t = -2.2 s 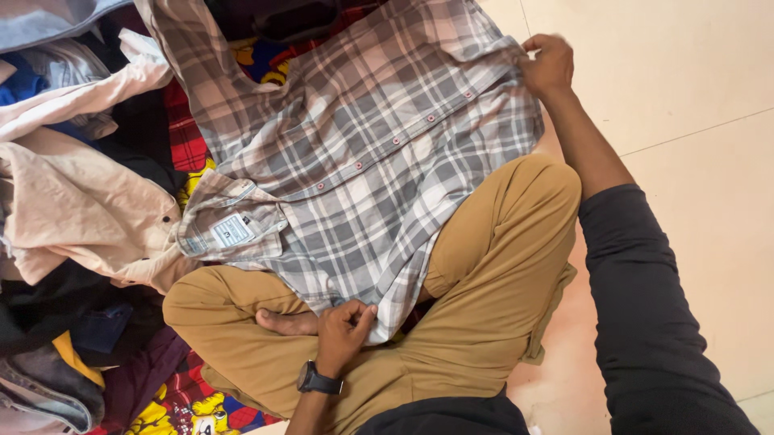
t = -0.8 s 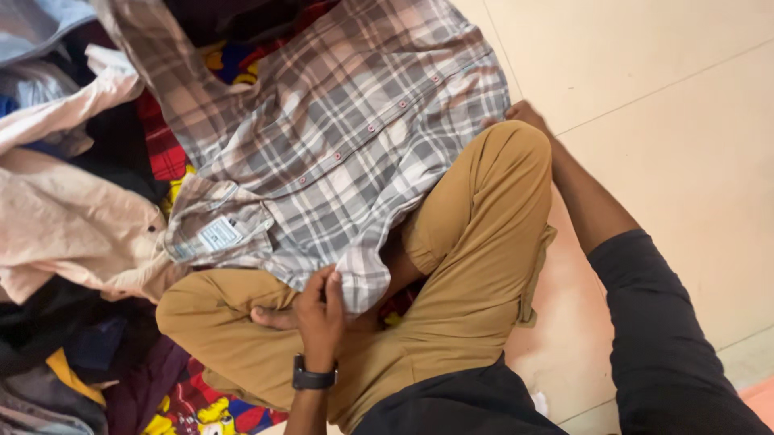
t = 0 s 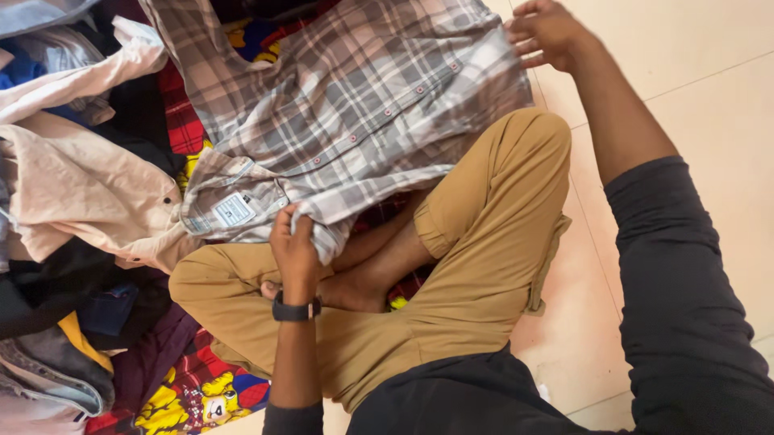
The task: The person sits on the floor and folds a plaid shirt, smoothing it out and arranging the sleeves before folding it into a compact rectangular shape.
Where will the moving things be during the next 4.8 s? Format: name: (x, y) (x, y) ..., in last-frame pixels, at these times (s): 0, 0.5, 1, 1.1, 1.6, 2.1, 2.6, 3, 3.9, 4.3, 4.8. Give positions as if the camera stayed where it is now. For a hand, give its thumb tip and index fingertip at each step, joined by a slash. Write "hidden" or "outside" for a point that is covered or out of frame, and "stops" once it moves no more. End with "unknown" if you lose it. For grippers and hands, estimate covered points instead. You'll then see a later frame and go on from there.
gray and white plaid shirt: (360, 127) (366, 128) (350, 119) (350, 121) (365, 126) (371, 126) (374, 131) (351, 152) (370, 132) (365, 135) (370, 128)
left hand: (310, 219)/(311, 208) (362, 253)/(352, 234) (247, 246)/(246, 229) (276, 267)/(283, 248) (390, 230)/(395, 215) (392, 200)/(387, 198) (415, 290)/(406, 288) outside/(370, 429) (328, 244)/(309, 244) (278, 244)/(276, 248) (293, 221)/(289, 226)
right hand: (512, 33)/(523, 20) (502, 117)/(502, 99) unknown

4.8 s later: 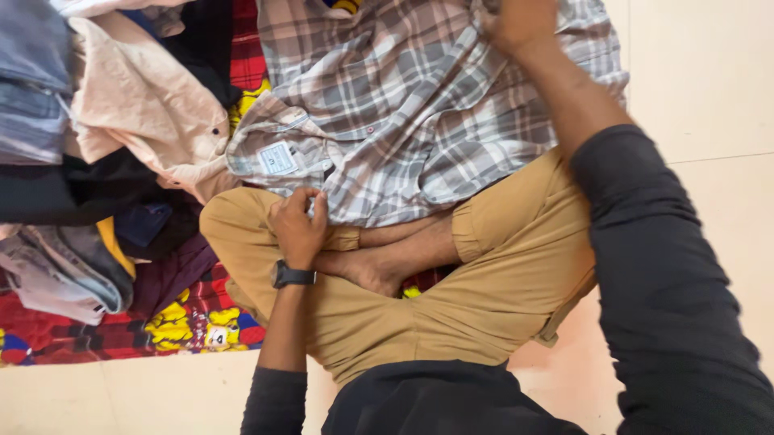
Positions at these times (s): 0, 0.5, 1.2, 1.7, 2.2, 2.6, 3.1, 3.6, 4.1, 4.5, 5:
gray and white plaid shirt: (421, 115) (415, 108) (406, 95) (421, 107) (416, 101) (410, 101) (409, 104) (412, 106) (413, 104) (415, 102) (411, 93)
left hand: (323, 194)/(318, 197) (323, 191)/(316, 195) (391, 158)/(378, 138) (355, 169)/(372, 145) (365, 147)/(354, 124) (366, 155)/(362, 136) (374, 152)/(363, 158) (371, 145)/(372, 140) (369, 142)/(373, 137) (382, 150)/(382, 140) (384, 156)/(382, 150)
right hand: (482, 19)/(500, 8) (515, 1)/outside (416, 92)/(434, 94) (396, 129)/(402, 117) (423, 102)/(427, 96) (417, 98)/(415, 95) (396, 130)/(403, 119) (401, 131)/(408, 126) (391, 153)/(389, 145) (393, 147)/(392, 140) (395, 146)/(404, 138)

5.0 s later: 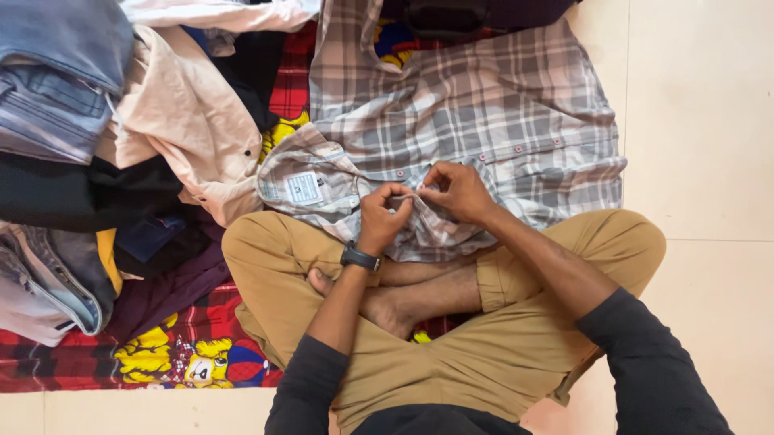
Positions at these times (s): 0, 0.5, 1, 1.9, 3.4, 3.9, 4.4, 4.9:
right hand: (422, 190)/(431, 184) (422, 191)/(424, 193) (415, 203)/(414, 194) (419, 208)/(417, 198) (423, 191)/(424, 181) (420, 192)/(425, 185) (422, 194)/(426, 187) (416, 210)/(419, 197)

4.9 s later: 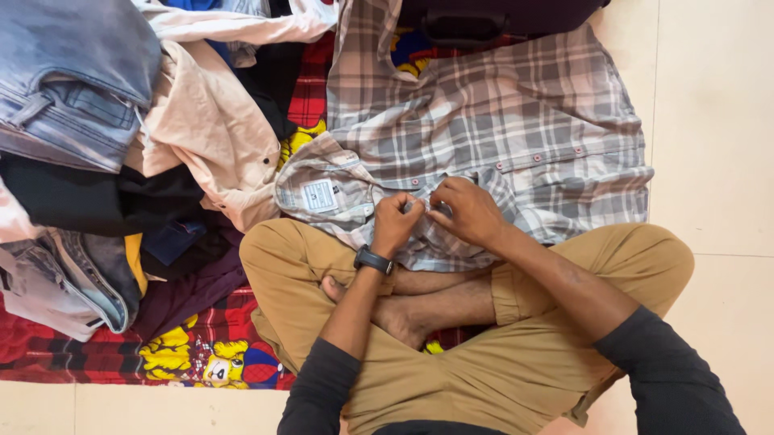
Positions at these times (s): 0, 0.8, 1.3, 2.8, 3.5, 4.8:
left hand: (420, 202)/(417, 208) (422, 199)/(428, 209) (425, 206)/(416, 192) (429, 211)/(425, 207) (428, 208)/(417, 209) (417, 209)/(409, 208)
right hand: (430, 218)/(434, 205) (431, 208)/(434, 205) (433, 210)/(428, 184) (442, 222)/(442, 208) (437, 211)/(439, 204) (428, 222)/(430, 213)

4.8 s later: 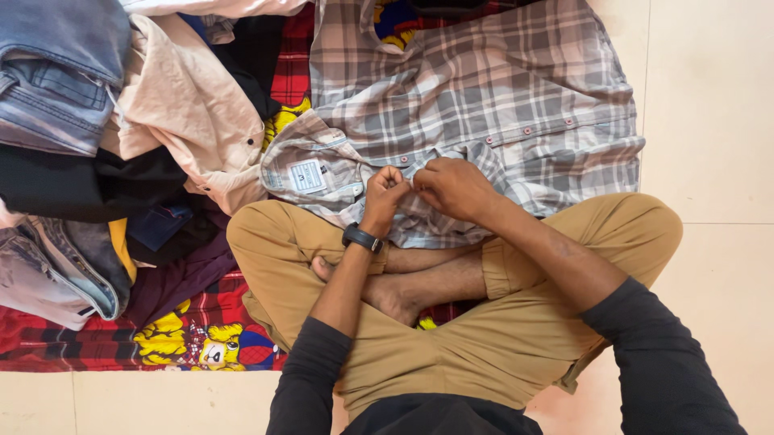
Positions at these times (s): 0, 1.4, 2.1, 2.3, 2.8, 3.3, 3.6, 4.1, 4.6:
gray and white plaid shirt: (450, 133) (455, 133) (460, 134) (457, 128) (446, 118) (448, 126) (444, 126) (458, 130) (456, 122)
left hand: (409, 184)/(401, 184) (388, 197)/(376, 172) (353, 173)/(343, 183) (362, 176)/(352, 184) (359, 177)/(352, 179) (359, 165)/(343, 176) (349, 152)/(336, 153) (460, 212)/(460, 206) (424, 195)/(414, 175)
right hand: (421, 196)/(422, 187) (733, 55)/(739, 43) (641, 64)/(671, 53) (563, 74)/(583, 59) (560, 27)/(566, 13) unknown

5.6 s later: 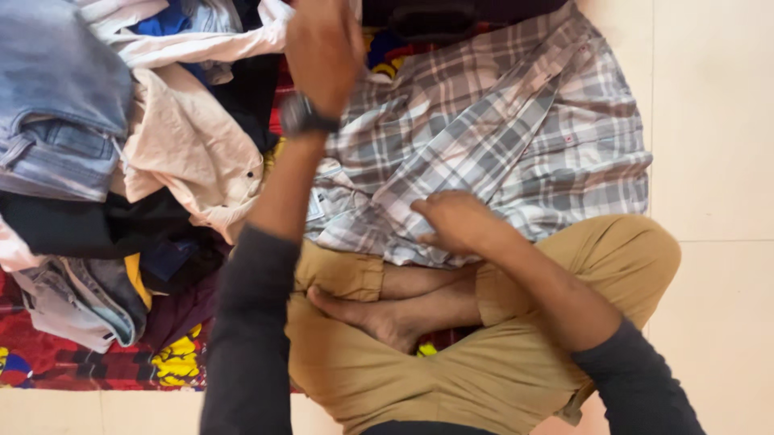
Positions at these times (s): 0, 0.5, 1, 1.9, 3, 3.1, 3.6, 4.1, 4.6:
gray and white plaid shirt: (460, 147) (474, 115) (475, 126) (451, 178) (453, 173) (454, 170) (450, 156) (454, 151) (440, 155)
right hand: (422, 236)/(418, 206) (421, 221)/(421, 199) (459, 103)/(469, 78) (455, 157)/(466, 130) (495, 110)/(524, 76) (507, 113)/(526, 73) (602, 144)/(569, 80) (529, 186)/(509, 181) (525, 160)/(515, 151)

